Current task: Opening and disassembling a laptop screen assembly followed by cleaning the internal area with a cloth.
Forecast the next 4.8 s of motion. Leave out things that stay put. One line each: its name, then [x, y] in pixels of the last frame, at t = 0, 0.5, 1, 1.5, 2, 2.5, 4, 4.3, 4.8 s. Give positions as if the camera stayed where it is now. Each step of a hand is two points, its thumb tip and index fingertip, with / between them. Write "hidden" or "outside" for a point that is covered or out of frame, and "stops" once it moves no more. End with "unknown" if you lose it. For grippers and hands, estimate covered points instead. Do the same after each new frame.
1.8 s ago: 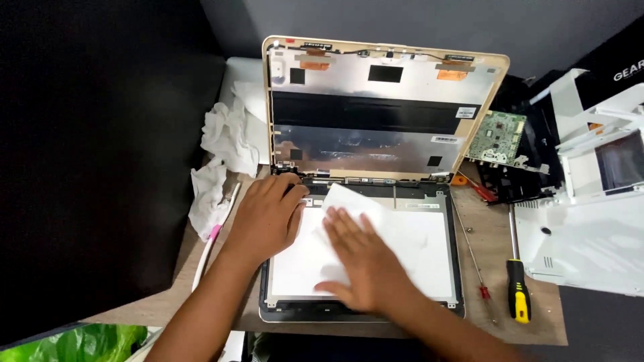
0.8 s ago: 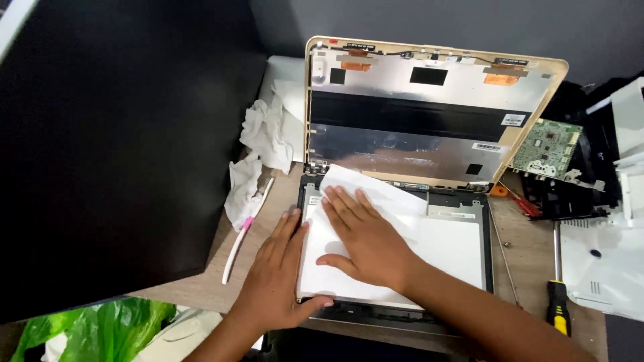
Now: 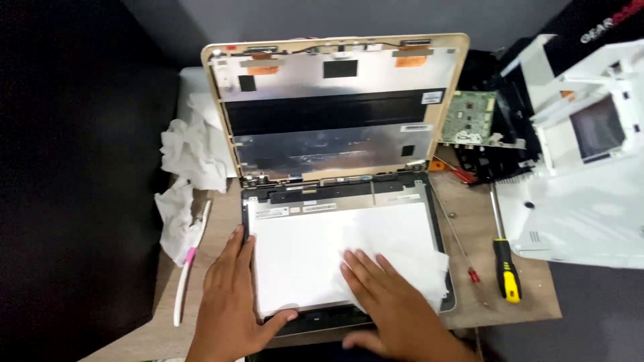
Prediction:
white paper cleaning cloth: [397, 277] [397, 242] [449, 119] [350, 122] [399, 145] [430, 113] [316, 109] [294, 99] [354, 151]
right hand: [342, 335]/[347, 257] [339, 296]/[339, 232] [410, 149]/[447, 105] [319, 189]/[300, 135] [359, 206]/[357, 138] [364, 150]/[394, 92] [277, 178]/[254, 125] [248, 175]/[223, 117] [373, 182]/[363, 133]

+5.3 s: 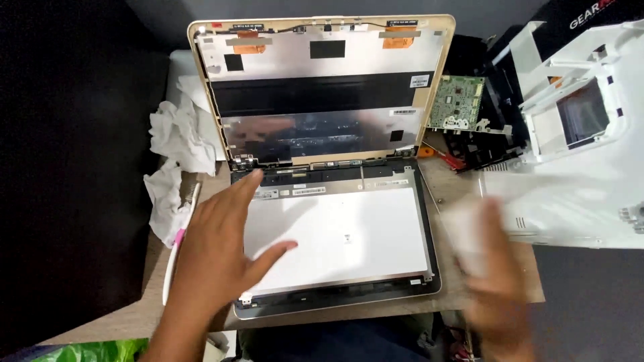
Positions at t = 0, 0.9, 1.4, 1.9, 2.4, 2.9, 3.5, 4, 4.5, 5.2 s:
white paper cleaning cloth: [471, 229] [354, 235] [340, 246] [319, 249] [324, 258] [324, 243] [348, 237] [340, 251] [344, 256] [355, 251]
left hand: [293, 245]/[260, 177] [289, 206]/[284, 183] [287, 206]/[280, 175] [283, 205]/[279, 180] [290, 209]/[289, 204] [308, 248]/[306, 225] [283, 199]/[283, 196] stops
right hand: [473, 286]/[487, 210] [335, 266]/[327, 215] [323, 271]/[320, 218] [297, 287]/[293, 227] [380, 238]/[383, 225] [312, 292]/[300, 236] [325, 275]/[324, 215] [327, 292]/[321, 233] [334, 297]/[331, 237] [334, 291]/[341, 224]

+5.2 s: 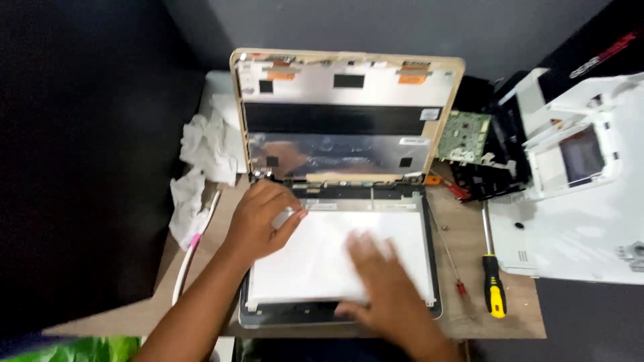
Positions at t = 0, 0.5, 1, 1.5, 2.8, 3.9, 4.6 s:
white paper cleaning cloth: [362, 266] [362, 261] [398, 262] [390, 264] [357, 273] [380, 251] [369, 264]
left hand: [304, 209]/[300, 208] [305, 212]/[301, 209] [303, 211]/[301, 211] [304, 212]/[301, 212] [306, 215]/[303, 213] [286, 219]/[245, 247] outside
right hand: [339, 305]/[351, 239] [339, 305]/[354, 245] [369, 291]/[382, 240] [355, 298]/[375, 245] [338, 316]/[346, 258] [352, 285]/[365, 231] [345, 303]/[350, 245]

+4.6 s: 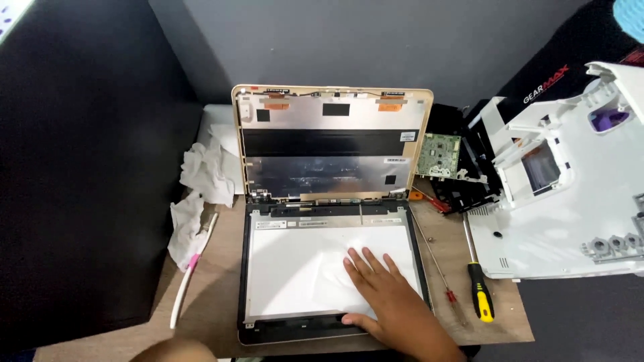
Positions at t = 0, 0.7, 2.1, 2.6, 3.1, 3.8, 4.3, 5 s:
white paper cleaning cloth: [362, 279] [376, 249] [332, 278] [366, 264] [382, 268] [338, 275] [378, 258] [381, 258]
left hand: outside [295, 212]/[291, 204] [288, 213]/[296, 201] [289, 212]/[297, 202] [292, 210]/[285, 214] [295, 212]/[280, 221] [295, 209]/[279, 220] [320, 251]/[322, 238]
right hand: [341, 319]/[343, 261] [346, 282]/[356, 233] [313, 333]/[316, 263] [341, 296]/[345, 243] [363, 317]/[361, 253] [320, 333]/[311, 257] [377, 250]/[370, 239] [401, 244]/[403, 229]

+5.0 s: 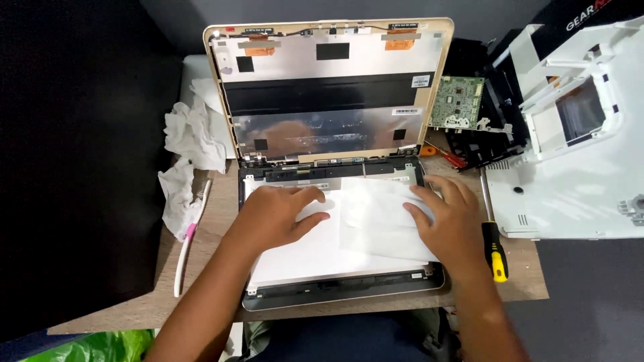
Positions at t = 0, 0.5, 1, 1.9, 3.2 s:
white paper cleaning cloth: [387, 219] [366, 190] [358, 218] [349, 199] [355, 206]
left hand: [320, 215]/[322, 202] [327, 235]/[297, 153] [317, 223]/[316, 215] [307, 211]/[308, 162] [303, 191]/[308, 186]
right hand: [409, 204]/[412, 188] [386, 194]/[395, 201] [435, 193]/[444, 151] [400, 214]/[397, 188] [415, 217]/[419, 192]

